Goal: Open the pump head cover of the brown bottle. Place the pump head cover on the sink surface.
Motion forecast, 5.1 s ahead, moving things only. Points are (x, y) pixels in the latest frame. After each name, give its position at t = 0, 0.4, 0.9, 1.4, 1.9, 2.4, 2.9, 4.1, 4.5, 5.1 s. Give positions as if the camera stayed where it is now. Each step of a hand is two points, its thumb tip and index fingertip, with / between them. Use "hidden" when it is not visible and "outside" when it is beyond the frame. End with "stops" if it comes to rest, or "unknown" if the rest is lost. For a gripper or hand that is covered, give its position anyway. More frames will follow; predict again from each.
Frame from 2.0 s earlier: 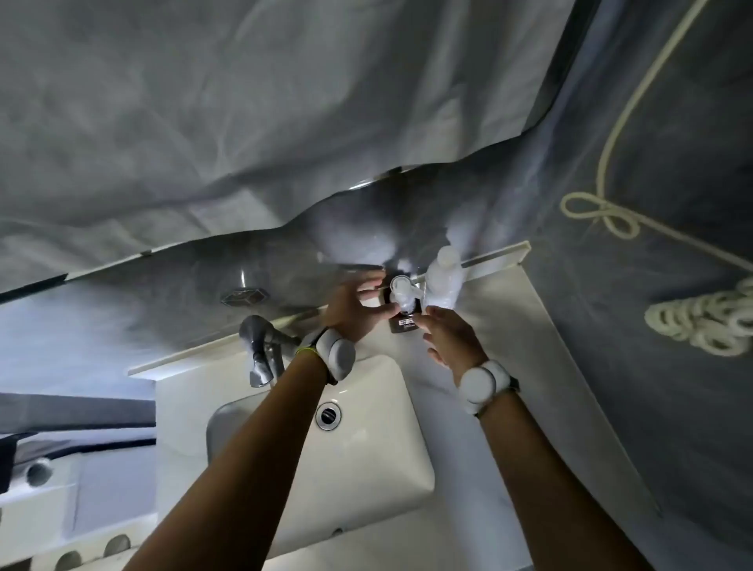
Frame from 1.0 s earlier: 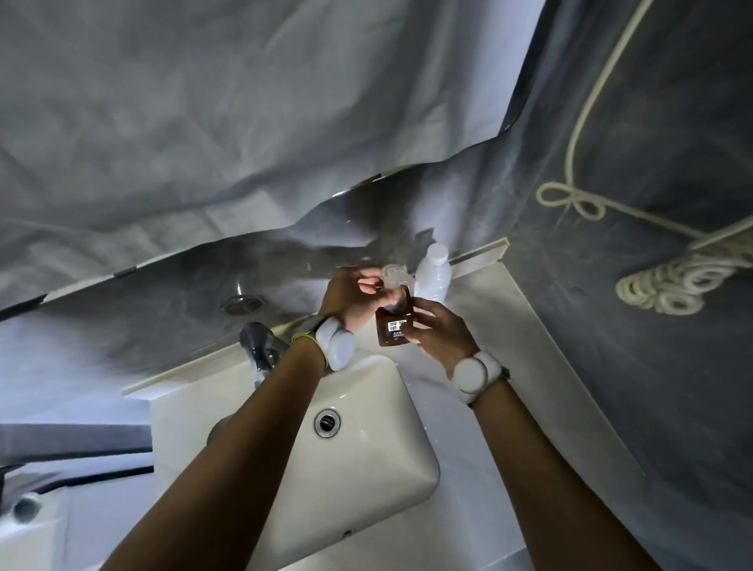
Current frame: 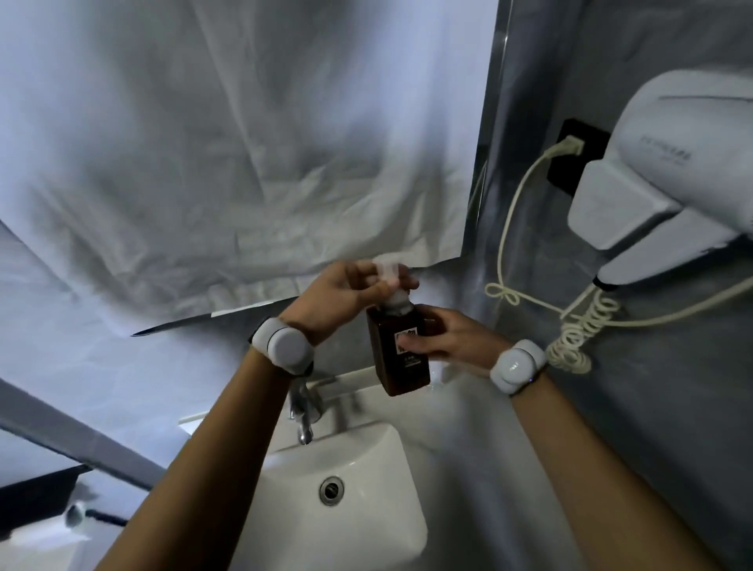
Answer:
brown square bottle: (399, 350) (409, 358) (409, 341) (409, 341) (411, 328) (402, 320) (395, 319) (410, 334) (418, 340) (439, 375)
white pump head with tube: (392, 283) (401, 280) (390, 261) (385, 262) (392, 253) (383, 249) (378, 257) (341, 227) (326, 226) (372, 316)
left hand: (391, 285)/(403, 275) (400, 278)/(414, 277) (398, 261)/(397, 259) (403, 264)/(379, 267) (399, 259)/(391, 252) (385, 255)/(389, 240) (382, 251)/(377, 247) (344, 206)/(333, 204) (324, 197)/(319, 195) (377, 305)/(377, 297)
right hand: (402, 343)/(394, 324) (411, 349)/(397, 320) (400, 338)/(400, 303) (398, 343)/(404, 304) (403, 331)/(405, 287) (395, 322)/(398, 283) (386, 320)/(391, 283) (402, 346)/(406, 298) (408, 352)/(415, 309) (433, 393)/(437, 349)

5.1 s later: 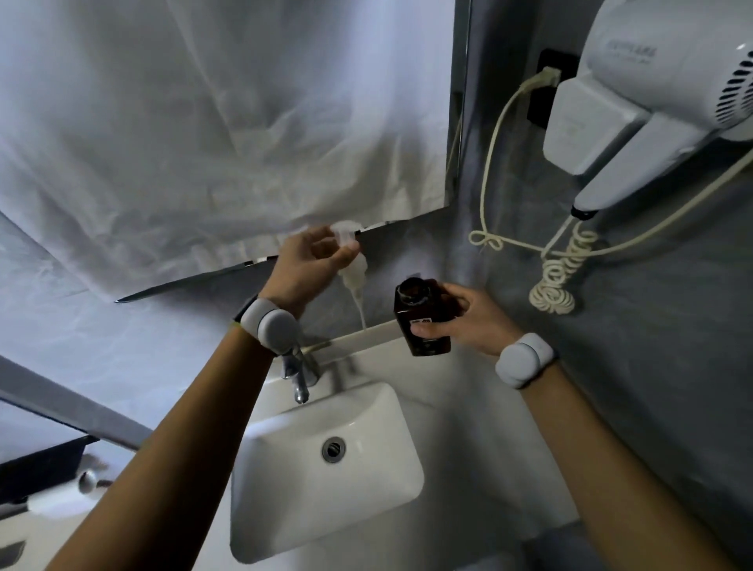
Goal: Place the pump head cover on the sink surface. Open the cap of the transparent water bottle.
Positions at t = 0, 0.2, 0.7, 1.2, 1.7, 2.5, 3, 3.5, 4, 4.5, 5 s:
brown square bottle: (422, 318) (438, 335) (485, 388) (494, 417) (494, 429) stops
white pump head with tube: (351, 261) (371, 295) (416, 375) (426, 407) (430, 418) stops
transparent water bottle: (425, 311) (425, 311) (425, 311) (425, 311) (425, 311) (425, 311) (425, 311) (425, 311) (422, 311) (423, 309) (428, 286)
white bottle cap: (420, 288) (420, 288) (420, 288) (420, 288) (420, 288) (420, 288) (420, 288) (420, 288) (421, 290) (422, 282) (426, 239)
left hand: (357, 252)/(357, 245) (379, 287)/(383, 276) (427, 367)/(419, 362) (436, 406)/(431, 401) (439, 420)/(432, 410) (433, 407)/(428, 394) (413, 331)/(404, 324) (419, 296)/(407, 281) (419, 303)/(415, 285) (426, 291)/(423, 279) (434, 246)/(426, 241)
right hand: (416, 335)/(420, 294) (432, 351)/(435, 311) (478, 406)/(488, 371) (489, 437)/(499, 400) (490, 451)/(500, 416) (502, 423)/(506, 379) (464, 348)/(467, 325) (424, 318)/(434, 296) (418, 326)/(428, 301) (419, 322)/(428, 297) (406, 292)/(412, 267)

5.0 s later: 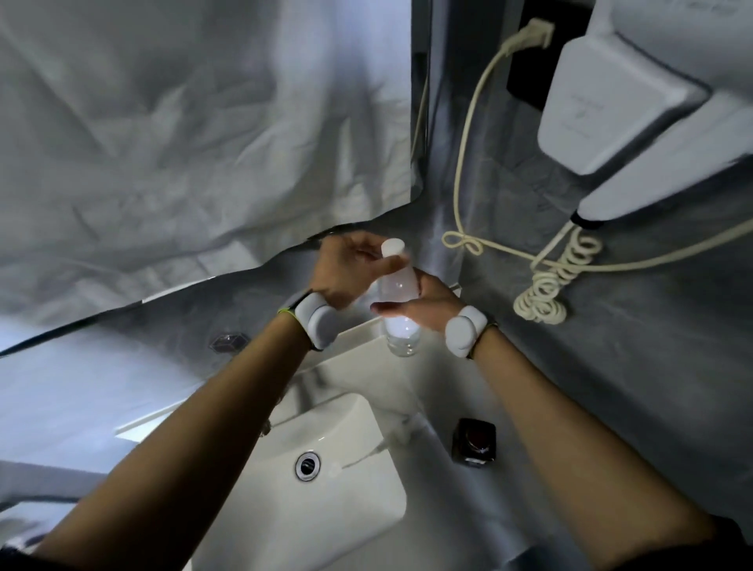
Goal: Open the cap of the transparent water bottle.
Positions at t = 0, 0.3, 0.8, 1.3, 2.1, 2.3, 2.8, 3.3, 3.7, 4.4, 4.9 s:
transparent water bottle: (399, 303) (396, 290) (392, 303) (400, 270) (418, 278) (422, 271) (444, 268) (451, 292) (492, 317) (536, 389) (552, 425)
white bottle cap: (393, 247) (381, 206) (346, 149) (343, 107) (380, 99) (363, 108) (397, 106) (430, 142) hidden hidden hidden
left hand: (403, 256)/(393, 248) (395, 219)/(382, 215) (421, 117)/(444, 112) (383, 72)/(406, 89) (442, 80)/(467, 78) (422, 51)/(432, 83) (448, 103)/(450, 99) (435, 113)/(434, 151) (407, 181)/(399, 215) (437, 411)/(405, 404) (455, 487)/(431, 501)
right hand: (373, 308)/(379, 278) (359, 299)/(365, 267) (363, 336)/(331, 298) (340, 283)/(346, 242) (364, 291)/(360, 244) (353, 287)/(361, 238) (387, 290)/(397, 244) (394, 305)/(408, 254) (439, 334)/(463, 290) (500, 414)/(507, 374) (515, 439)/(523, 402)

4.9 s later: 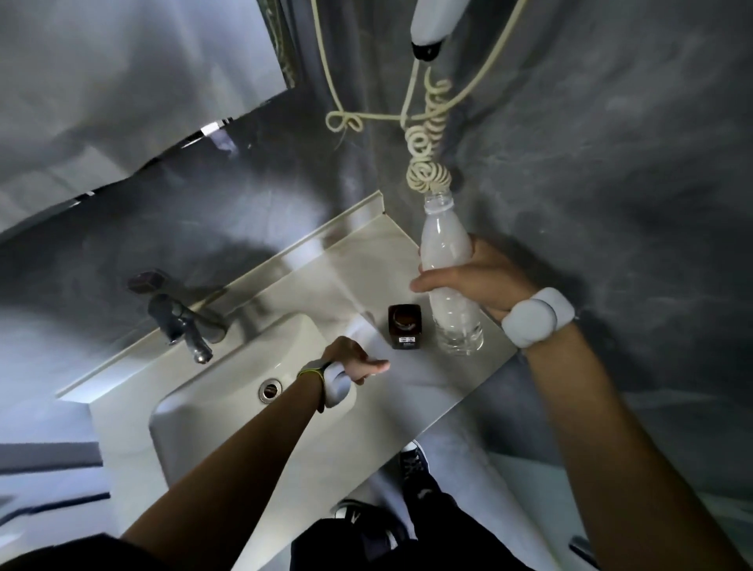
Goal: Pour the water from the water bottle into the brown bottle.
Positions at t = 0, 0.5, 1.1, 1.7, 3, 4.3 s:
brown square bottle: (405, 326) (405, 326) (405, 326) (403, 324) (199, 270) outside
transparent water bottle: (449, 278) (459, 289) (458, 281) (448, 265) (250, 200) (85, 252)
left hand: (389, 361)/(370, 378) (398, 385)/(380, 394) (395, 377)/(382, 387) (401, 344)/(392, 307) (202, 287)/(184, 248) outside
right hand: (409, 288)/(422, 262) (427, 302)/(431, 273) (427, 295)/(429, 267) (415, 284)/(415, 250) (227, 237)/(222, 204) (95, 313)/(62, 278)

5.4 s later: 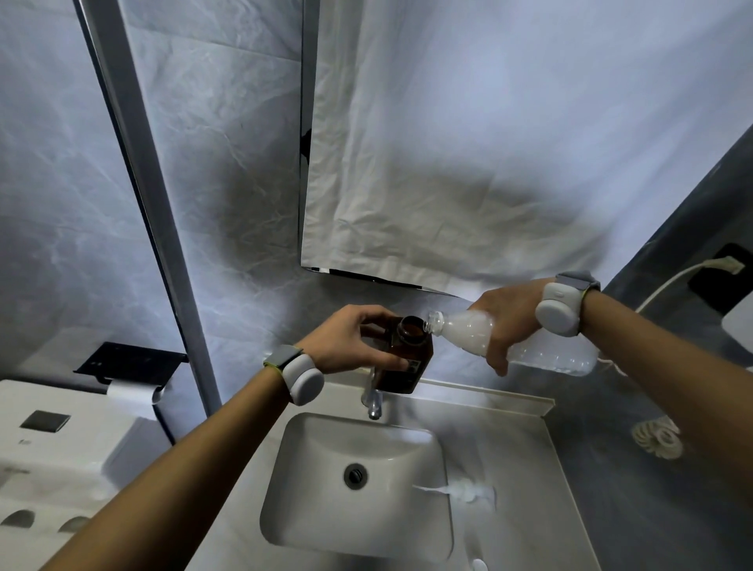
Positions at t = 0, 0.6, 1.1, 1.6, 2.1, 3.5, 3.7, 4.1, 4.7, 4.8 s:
brown square bottle: (405, 357) (415, 362) (421, 367) (422, 369) (422, 371) (419, 374) stops
transparent water bottle: (514, 343) (526, 343) (534, 346) (536, 348) (537, 348) (535, 346) (534, 346) (532, 344) stops
left hand: (402, 363)/(403, 325) (413, 367)/(414, 332) (418, 372)/(419, 336) (419, 375)/(419, 338) (421, 378)/(420, 339) (419, 379)/(420, 339) (417, 377)/(418, 339) stops
right hand: (493, 373)/(476, 349) (509, 373)/(492, 351) (518, 377)/(501, 355) stops

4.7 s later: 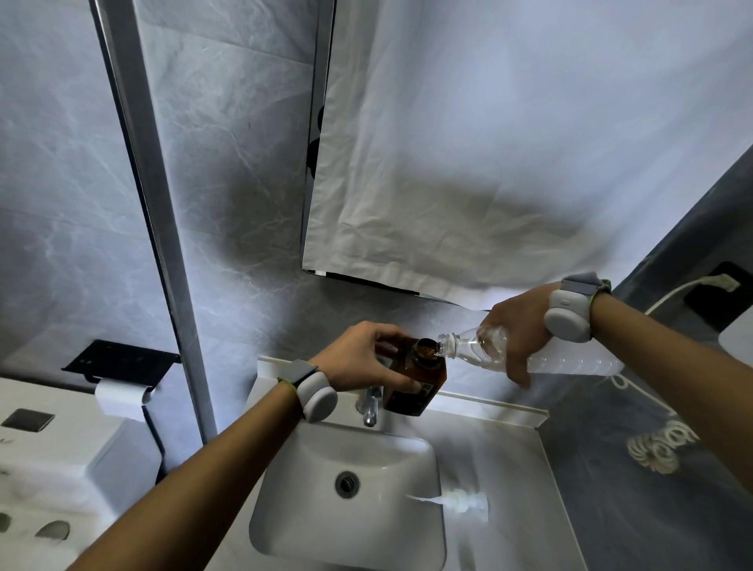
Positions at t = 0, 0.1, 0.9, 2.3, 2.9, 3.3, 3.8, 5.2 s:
brown square bottle: (415, 379) (415, 379) (417, 382) (415, 388) (418, 392) (424, 396) (436, 402) (469, 424)
transparent water bottle: (532, 352) (532, 352) (536, 350) (532, 351) (536, 356) (544, 359) (560, 364) hidden
left hand: (414, 385)/(417, 346) (413, 385)/(416, 346) (415, 388)/(418, 348) (416, 394)/(420, 353) (418, 399)/(420, 358) (424, 402)/(427, 362) (435, 408)/(438, 366) (468, 431)/(475, 393)
right hand: (519, 387)/(501, 363) (520, 389)/(500, 363) (521, 392)/(497, 364) (522, 392)/(499, 368) (529, 396)/(509, 370) (534, 397)/(510, 375) (553, 406)/(526, 381) unknown

